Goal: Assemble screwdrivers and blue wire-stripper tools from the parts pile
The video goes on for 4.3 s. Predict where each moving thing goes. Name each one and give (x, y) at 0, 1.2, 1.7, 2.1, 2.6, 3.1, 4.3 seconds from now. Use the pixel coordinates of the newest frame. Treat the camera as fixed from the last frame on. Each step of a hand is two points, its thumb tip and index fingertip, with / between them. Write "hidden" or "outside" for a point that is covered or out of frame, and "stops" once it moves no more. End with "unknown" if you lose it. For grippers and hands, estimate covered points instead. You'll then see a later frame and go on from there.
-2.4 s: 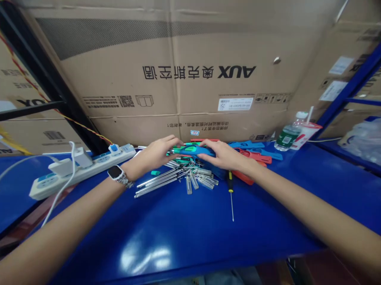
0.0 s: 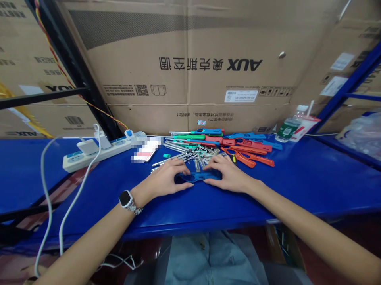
left hand: (194, 185)/(191, 179) (194, 138)/(196, 139) (192, 146)/(192, 151) (188, 149)/(189, 154) (189, 146)/(189, 149) (189, 148)/(192, 149) (195, 153)/(196, 151)
right hand: (205, 182)/(203, 173) (202, 147)/(204, 139) (200, 153)/(198, 137) (200, 155)/(198, 154) (201, 152)/(199, 150) (204, 150)/(203, 149) (204, 150)/(206, 152)

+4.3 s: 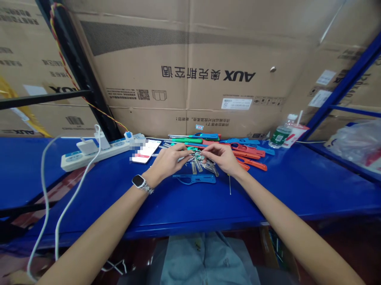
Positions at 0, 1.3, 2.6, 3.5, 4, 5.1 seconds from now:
silver metal tube: hidden hidden hidden (178, 172) (182, 177) (148, 173)
left hand: (192, 155)/(193, 154) (192, 159)/(194, 159) (187, 156)/(188, 159) (182, 173)/(181, 174) (190, 179)/(191, 180) (193, 180)/(190, 183)
right hand: (201, 153)/(203, 154) (206, 155)/(201, 157) (197, 164)/(195, 155) (194, 177)/(193, 177) (197, 182)/(193, 178) (200, 183)/(196, 182)

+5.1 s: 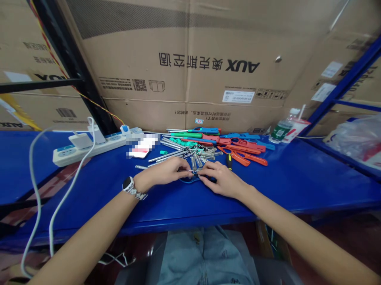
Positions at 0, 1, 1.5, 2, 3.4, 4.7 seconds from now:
blue plastic handle shell half: (193, 177) (195, 176) (203, 176) (204, 176) (198, 176) (201, 174)
silver metal tube: (146, 168) (146, 178) (149, 179) (149, 180) (146, 183) (146, 180)
left hand: (193, 175)/(190, 179) (195, 180)/(194, 182) (198, 181)/(194, 184) (198, 181)/(193, 185) (200, 180)/(200, 172) (202, 179)/(203, 170)
right hand: (200, 178)/(196, 177) (201, 181)/(195, 181) (205, 169)/(202, 167) (206, 172)/(204, 168) (212, 183)/(196, 176) (204, 175)/(201, 166)

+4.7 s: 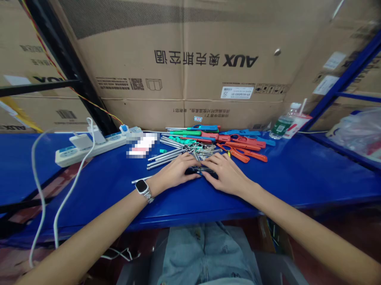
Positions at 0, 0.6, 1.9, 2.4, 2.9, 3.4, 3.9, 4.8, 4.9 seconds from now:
blue plastic handle shell half: (199, 172) (181, 170) (185, 171) (183, 172) (183, 172) (200, 172) stops
silver metal tube: (146, 178) (167, 171) (169, 169) (174, 170) (174, 170) (169, 168) (181, 168) stops
clear plastic fuel tank: (204, 169) hidden hidden hidden hidden hidden (213, 170) stops
small green plastic trigger: hidden hidden hidden hidden hidden hidden (189, 142) (198, 146) (198, 146)
left hand: (201, 176)/(203, 168) (170, 173)/(178, 166) (177, 170)/(183, 168) (177, 169)/(180, 172) (176, 169)/(179, 172) (174, 166)/(183, 162) (184, 146)/(188, 148) (198, 154)/(197, 146) (197, 153)/(198, 148)
right hand: (203, 172)/(200, 164) (181, 173)/(180, 168) (189, 175)/(185, 171) (189, 175)/(181, 171) (189, 175)/(182, 171) (200, 154)/(193, 154) (193, 140)/(192, 141) (198, 141)/(203, 145) (199, 141)/(203, 145)

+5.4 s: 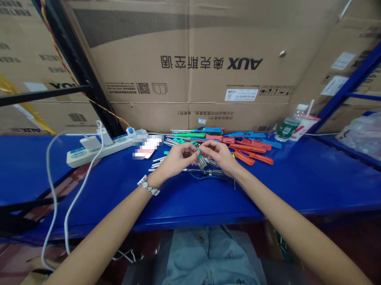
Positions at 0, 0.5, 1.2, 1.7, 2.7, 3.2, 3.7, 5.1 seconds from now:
blue plastic handle shell half: (207, 173) (207, 173) (207, 173) (207, 173) (207, 173) (200, 175) stops
small green plastic trigger: (199, 154) (197, 149) (197, 148) (201, 163) (201, 172) (201, 172) (199, 171) (197, 170)
left hand: (204, 154)/(198, 157) (198, 146)/(191, 150) (197, 147)/(192, 156) (197, 160)/(201, 161) (197, 171)/(200, 173) (196, 172)/(199, 172) (193, 176)/(193, 180) (194, 175)/(194, 178)
right hand: (198, 148)/(199, 150) (197, 155)/(197, 151) (201, 150)/(200, 154) (208, 161)/(206, 168) (213, 182)/(206, 179) (200, 175)/(202, 172) (201, 174)/(201, 175) (200, 173)/(200, 176)

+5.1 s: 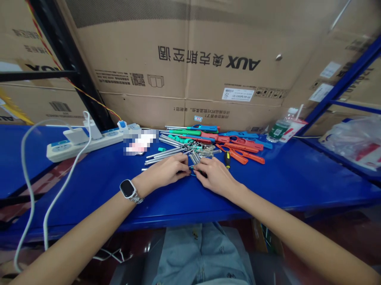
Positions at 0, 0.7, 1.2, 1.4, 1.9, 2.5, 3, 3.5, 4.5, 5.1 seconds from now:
blue plastic handle shell half: (193, 173) (196, 171) (198, 172) (198, 171) (197, 172) (204, 171) stops
blue plastic handle shell half: hidden hidden hidden hidden hidden hidden hidden hidden (233, 125) (209, 138)
left hand: (189, 173)/(189, 175) (189, 169)/(191, 172) (184, 170)/(188, 165) (183, 168)/(184, 170) (185, 171)/(185, 168) (185, 145)/(190, 148) (188, 142)/(192, 145) (214, 133)/(216, 135) (227, 122)/(228, 123) (204, 138)/(208, 140)
right hand: (195, 170)/(195, 174) (199, 171)/(196, 165) (200, 172)/(196, 166) (200, 172)/(196, 166) (199, 172)/(196, 165) (202, 139)/(200, 138) (211, 138)/(205, 137) (233, 136)/(227, 136) (236, 125)/(233, 125) (213, 142)/(207, 150)

